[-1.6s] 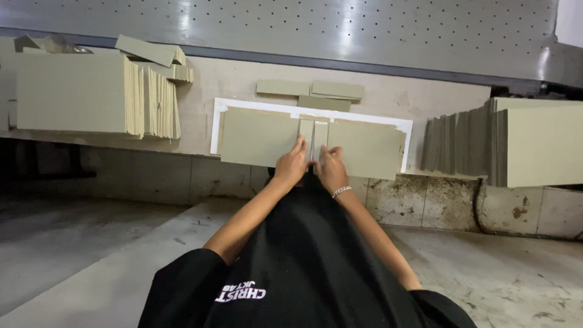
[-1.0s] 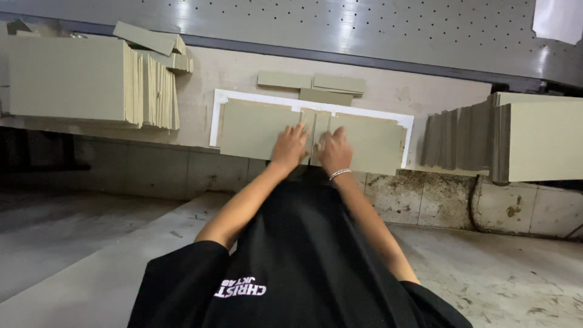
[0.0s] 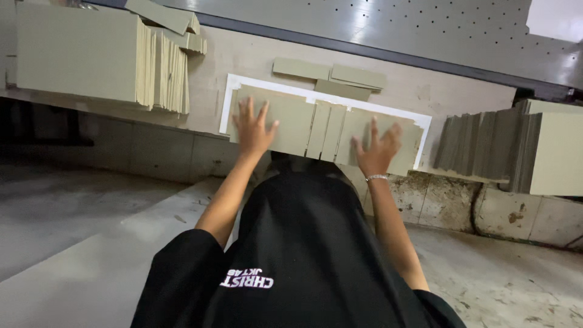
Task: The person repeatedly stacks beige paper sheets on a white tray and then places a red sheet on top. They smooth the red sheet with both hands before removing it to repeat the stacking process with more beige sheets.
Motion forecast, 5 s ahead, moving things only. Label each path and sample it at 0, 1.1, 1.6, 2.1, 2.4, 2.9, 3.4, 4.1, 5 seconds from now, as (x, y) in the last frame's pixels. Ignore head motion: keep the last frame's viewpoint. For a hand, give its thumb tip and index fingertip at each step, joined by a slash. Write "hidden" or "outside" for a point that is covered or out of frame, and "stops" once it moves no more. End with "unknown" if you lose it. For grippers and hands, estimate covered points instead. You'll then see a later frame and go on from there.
red sheet with white back: (556, 18) (556, 18) (556, 18) (556, 18) (556, 18) (556, 18) outside outside (336, 132)
left hand: (280, 121)/(271, 101) (280, 124)/(271, 102) (323, 136)/(324, 121) (324, 132)/(324, 120) (323, 129)/(325, 119) (316, 114)/(318, 110) (272, 156)/(269, 150) (332, 19)/(328, 1) (234, 113)/(236, 92)
right hand: (353, 137)/(373, 116) (368, 142)/(403, 118) (367, 146)/(401, 115) (381, 135)/(406, 116) (392, 125)/(410, 113) (379, 50)/(407, 21) outside outside (408, 146)/(414, 136)

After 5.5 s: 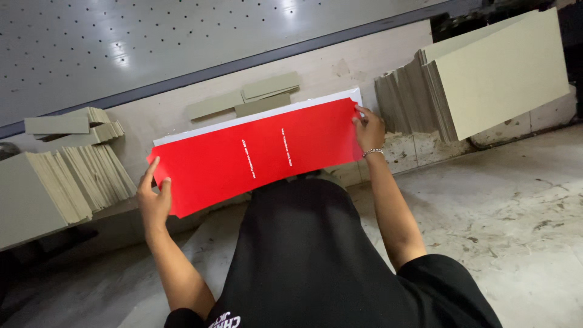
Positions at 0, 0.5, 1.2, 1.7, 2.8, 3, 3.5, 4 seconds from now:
left hand: (166, 178)/(158, 157) (165, 176)/(156, 156) (169, 177)/(160, 156) (168, 173)/(160, 155) (177, 168)/(170, 151) (185, 163)/(164, 149) (188, 156)/(166, 145) (211, 153)/(191, 136)
right hand: (352, 119)/(353, 105) (350, 120)/(353, 105) (353, 118)/(354, 105) (349, 116)/(351, 105) (349, 118)/(351, 106) (275, 141)/(279, 121) (312, 113)/(323, 90) (322, 106)/(341, 87)

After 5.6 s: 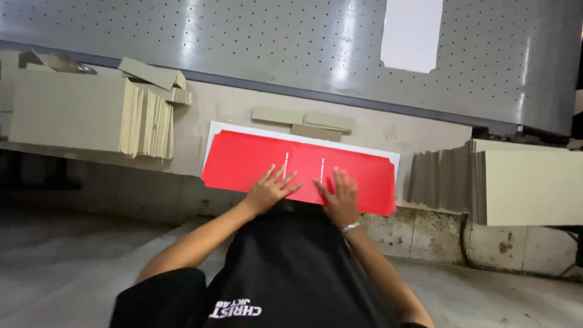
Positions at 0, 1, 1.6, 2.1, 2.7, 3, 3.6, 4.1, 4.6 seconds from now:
red sheet with white back: (302, 171) outside outside outside outside outside outside hidden hidden
beige cardboard panel: (535, 188) (535, 188) (535, 188) (535, 188) (525, 183) (527, 184) (353, 183) (355, 180) (346, 181)
left hand: (286, 187)/(301, 183) outside (267, 179)/(267, 169) (280, 171)/(281, 163) (285, 172)/(287, 167) (286, 172)/(289, 168) (263, 171)/(266, 167) (147, 137)/(136, 117) (78, 158)/(77, 121)
right hand: (322, 193)/(317, 176) outside (346, 180)/(346, 179) (490, 232)/(546, 199) (540, 238)/(537, 197) (519, 211)/(507, 195) (341, 208)/(332, 192) (336, 205)/(330, 188) (344, 188)/(356, 166)

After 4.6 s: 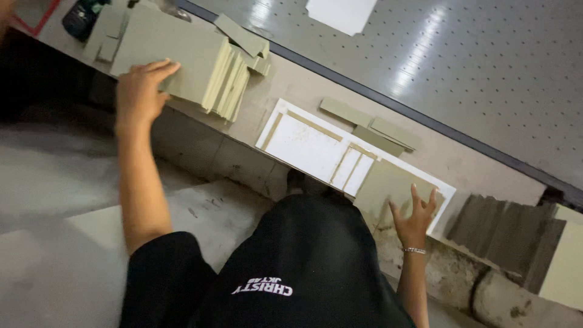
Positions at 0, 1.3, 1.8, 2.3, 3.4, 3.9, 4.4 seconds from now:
beige cardboard panel: (169, 55) (305, 152) (308, 147) stops
narrow cardboard strip: (345, 112) (345, 112) (345, 112) (349, 112) (351, 164) (347, 168) (345, 171)
narrow cardboard strip: (394, 134) (394, 134) (394, 134) (391, 130) (363, 171) (361, 175) (359, 177)
left hand: (168, 96)/(177, 62) (306, 174)/(318, 174) (328, 164)/(327, 154) (329, 113)/(338, 102) (349, 186)/(355, 166) (345, 182)/(356, 164) (344, 181)/(358, 159)
right hand: (391, 203)/(412, 186) (400, 208)/(420, 196) (401, 175)/(412, 164) (404, 145)/(406, 129) (351, 190)/(364, 175) (356, 178)/(366, 169) (357, 178)/(371, 157)

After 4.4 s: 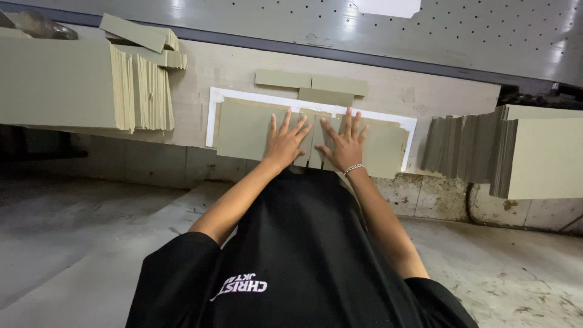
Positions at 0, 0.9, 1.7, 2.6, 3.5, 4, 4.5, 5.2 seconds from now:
red sheet with white back: (387, 7) (387, 7) (387, 7) outside (331, 145) (330, 146) (325, 144) (309, 144)
left hand: (304, 153)/(311, 126) (256, 134)/(240, 115) (250, 134)/(232, 115) (254, 36)/(249, 29) (219, 125)/(224, 109) stops
right hand: (316, 146)/(322, 119) (334, 144)/(339, 127) (255, 29)/outside outside (402, 150)/(408, 139) (403, 149)/(410, 136) (404, 148)/(411, 135) (399, 147)/(405, 134)

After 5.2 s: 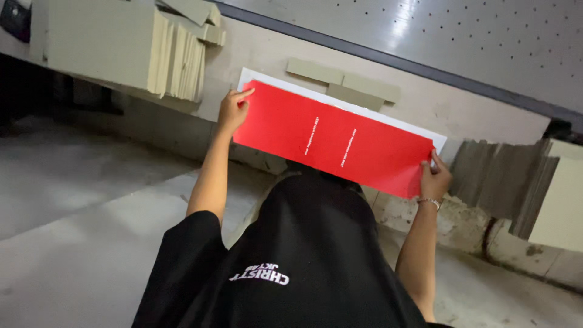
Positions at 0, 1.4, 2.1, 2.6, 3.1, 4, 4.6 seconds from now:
red sheet with white back: (331, 140) (333, 138) (335, 140) (335, 140) (335, 140) (334, 137) (347, 112)
left hand: (247, 104)/(255, 89) (259, 105)/(259, 86) (277, 104)/(261, 80) (318, 122)/(311, 100) (282, 103)/(272, 78) (315, 159)/(331, 156) (263, 93)/(260, 91)
right hand: (424, 161)/(434, 150) (421, 155)/(440, 151) (394, 137)/(420, 123) (400, 138)/(426, 126) (282, 129)/(288, 109) (342, 165)/(331, 151) (436, 152)/(444, 149)

